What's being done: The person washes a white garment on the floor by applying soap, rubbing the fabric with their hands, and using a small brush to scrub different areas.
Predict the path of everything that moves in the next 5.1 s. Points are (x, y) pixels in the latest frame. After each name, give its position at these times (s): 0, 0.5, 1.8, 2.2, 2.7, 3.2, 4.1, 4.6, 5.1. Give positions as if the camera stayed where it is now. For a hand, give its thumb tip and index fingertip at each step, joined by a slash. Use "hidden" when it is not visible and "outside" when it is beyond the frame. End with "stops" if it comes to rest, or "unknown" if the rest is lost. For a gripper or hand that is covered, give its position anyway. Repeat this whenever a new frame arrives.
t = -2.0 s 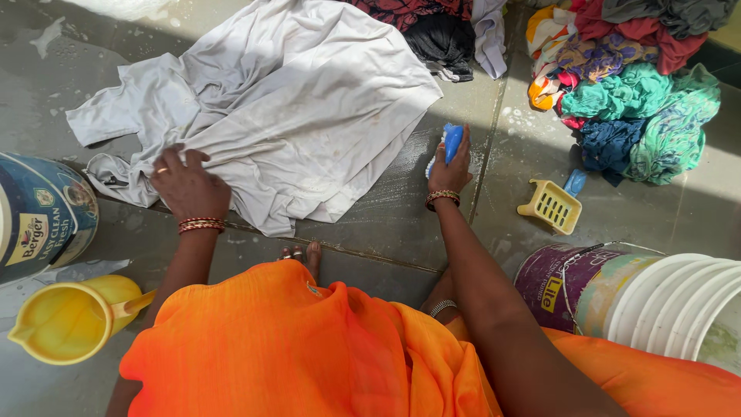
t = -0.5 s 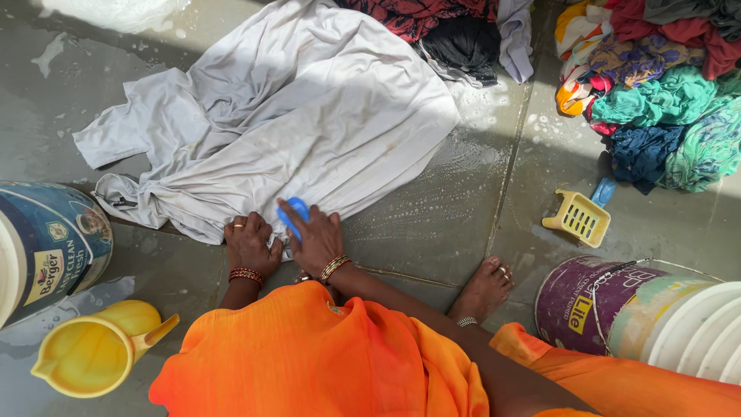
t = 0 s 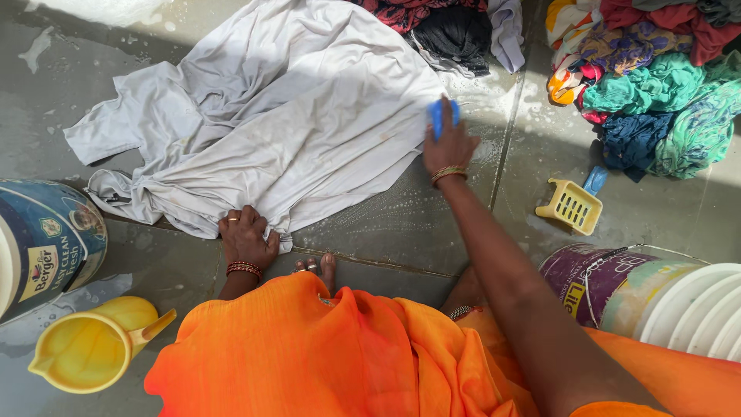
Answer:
white garment: (284, 122) (291, 122) (293, 124) (281, 123) (257, 132) (311, 100) (317, 146) (326, 161) (320, 153)
blue scrub brush: (442, 118) (477, 101) (461, 180) (530, 189) (530, 189) (505, 162) (468, 120) (463, 112) (223, 149)
left hand: (276, 235)/(264, 232) (276, 235)/(265, 231) (334, 222)/(327, 193) (308, 198)/(320, 182) (181, 226)/(185, 224) (261, 221)/(267, 183) (367, 243)/(368, 217) (284, 153)/(272, 119) (250, 199)/(214, 141)
right hand: (427, 133)/(439, 100) (451, 113)/(462, 78) (438, 158)/(462, 128) (459, 152)/(476, 130) (318, 174)/(332, 121) outside (445, 131)/(488, 111) (458, 128)/(473, 96) (240, 175)/(226, 135)

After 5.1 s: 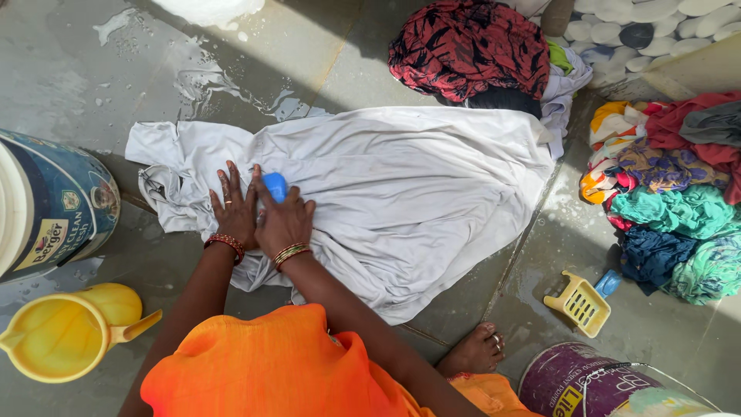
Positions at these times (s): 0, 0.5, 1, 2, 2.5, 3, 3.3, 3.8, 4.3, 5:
white garment: (353, 197) (345, 203) (356, 207) (364, 205) (343, 201) (343, 209) (356, 207) (340, 215) (356, 204) (346, 201)
blue scrub brush: (273, 191) (440, 165) (517, 177) (297, 167) (368, 136) (503, 158) (273, 168) (308, 174) (451, 183) (471, 204)
left hand: (275, 227)/(256, 166) (284, 234)/(259, 169) (290, 231)/(262, 166) (290, 224)/(263, 160) (289, 224)/(262, 160) (285, 227)/(260, 163) (285, 228)/(258, 165) (284, 227)/(254, 162) (296, 225)/(264, 162) (263, 233)/(260, 201)
right hand: (274, 206)/(272, 168) (425, 181)/(434, 150) (493, 180)/(509, 143) (313, 178)/(300, 144) (358, 145)/(375, 115) (477, 158)/(503, 132) (303, 172)/(290, 144) (366, 175)/(376, 147) (460, 197)/(447, 168) (459, 226)/(469, 192)

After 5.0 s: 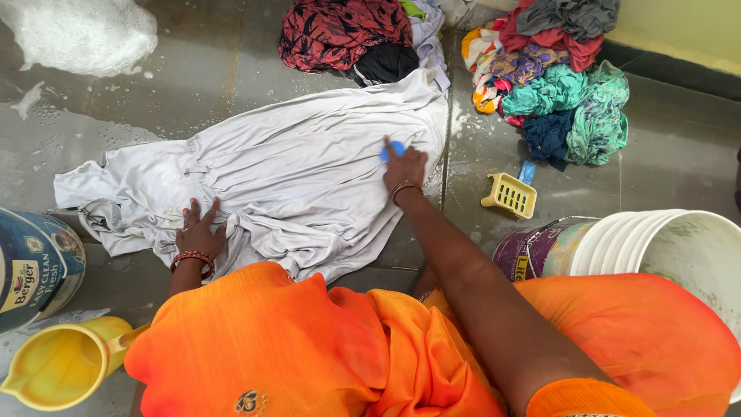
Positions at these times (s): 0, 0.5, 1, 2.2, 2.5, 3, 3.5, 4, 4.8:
blue scrub brush: (394, 153) (477, 226) stops
yellow plastic mug: (67, 361) (77, 341) (222, 217) outside outside outside outside (186, 205) (121, 319)
left hand: (227, 227)/(217, 201) (186, 306)/(165, 286) (181, 239)/(190, 216) unknown
right hand: (388, 172)/(387, 142) (451, 183)/(476, 169) (314, 142)/(309, 137) (325, 194)/(343, 165) (320, 192)/(338, 163) (320, 190)/(339, 165) (322, 190)/(340, 160) (283, 123)/(270, 128) (303, 202)/(312, 166)

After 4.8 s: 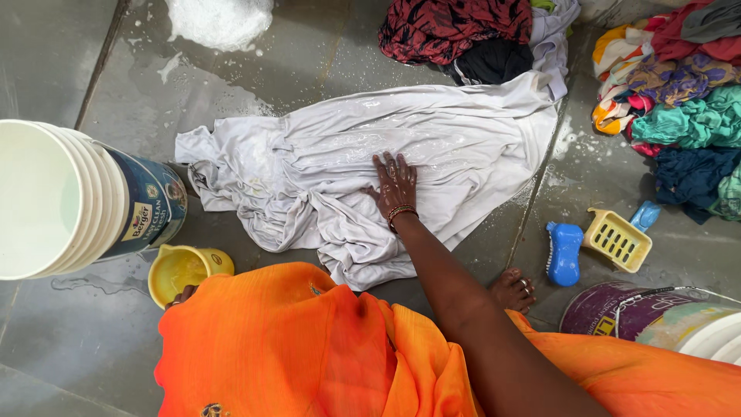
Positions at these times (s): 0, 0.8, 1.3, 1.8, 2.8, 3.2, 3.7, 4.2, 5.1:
white garment: (365, 168) (347, 162) (338, 125) (354, 147) (355, 168) (353, 174) (346, 180) (347, 172) (329, 171)
left hand: (201, 291)/(187, 277) (357, 149)/(324, 121) (295, 124)/(300, 116) (281, 137)/(262, 136) (353, 142)/(342, 131) (320, 140)/(302, 125) (328, 156)/(316, 141) (335, 149)/(323, 132) (334, 174)/(329, 161)
right hand: (362, 189)/(377, 152) (317, 129)/(314, 119) (354, 116)/(370, 81) (411, 132)/(429, 118) (355, 120)/(363, 125) (372, 137)/(379, 123) (352, 147)/(356, 148) (347, 126)/(353, 118) (329, 160)/(333, 141)

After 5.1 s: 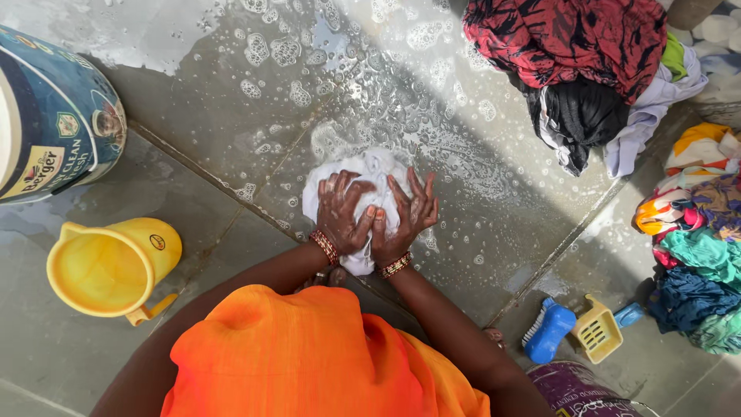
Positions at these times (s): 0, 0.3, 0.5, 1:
white garment: (365, 203) (368, 208) (368, 203) (369, 159)
left hand: (371, 212)/(369, 190) (368, 195)/(363, 165) (373, 174)/(370, 147) (357, 113)/(345, 98)
right hand: (381, 211)/(392, 182) (382, 202)/(394, 183) (392, 180)/(404, 169) (382, 146)/(393, 130)

